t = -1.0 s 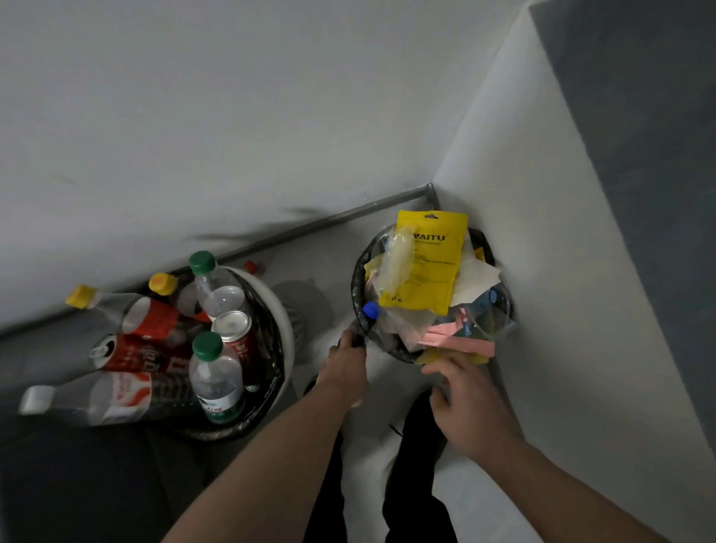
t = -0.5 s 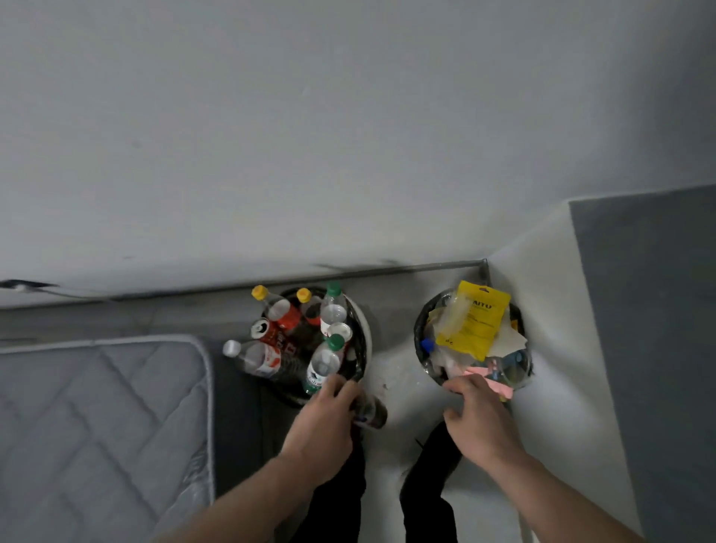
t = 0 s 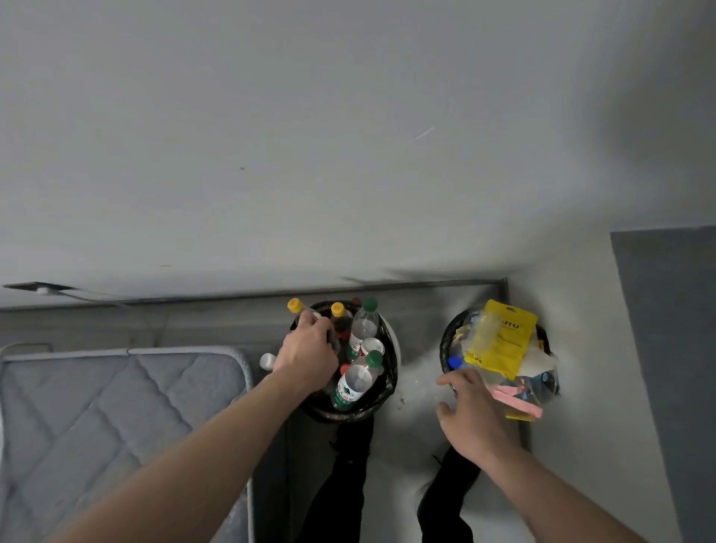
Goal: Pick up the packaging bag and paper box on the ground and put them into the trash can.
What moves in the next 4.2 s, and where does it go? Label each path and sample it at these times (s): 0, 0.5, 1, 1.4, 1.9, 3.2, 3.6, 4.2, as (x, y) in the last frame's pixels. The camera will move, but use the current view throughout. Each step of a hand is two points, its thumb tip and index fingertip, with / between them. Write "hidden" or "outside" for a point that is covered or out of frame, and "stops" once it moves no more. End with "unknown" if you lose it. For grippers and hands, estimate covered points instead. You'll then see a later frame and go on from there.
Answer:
dark bottle with black cap: (331, 345) (329, 356) (369, 369) stops
black-lined trash can full of bottles: (345, 362) (345, 362) (341, 362) (358, 377) (379, 382) (377, 388) stops
clear water bottle with red cap: (355, 303) (355, 303) (355, 303) (355, 303) (355, 303) (337, 309) (331, 312) (311, 324)
left hand: (325, 342)/(330, 335) (323, 336)/(336, 329) (314, 311)/(324, 309) (340, 306)/(351, 299) (341, 304)/(338, 305) (328, 333)/(327, 326) (319, 333)/(317, 328) (285, 374)/(293, 384)
right hand: (441, 402)/(437, 381) (425, 390)/(428, 372) (394, 368)/(400, 357) (404, 397)/(412, 391) (439, 405)/(436, 400) (438, 403)/(443, 379) (438, 398)/(442, 375) (407, 495)/(433, 465)

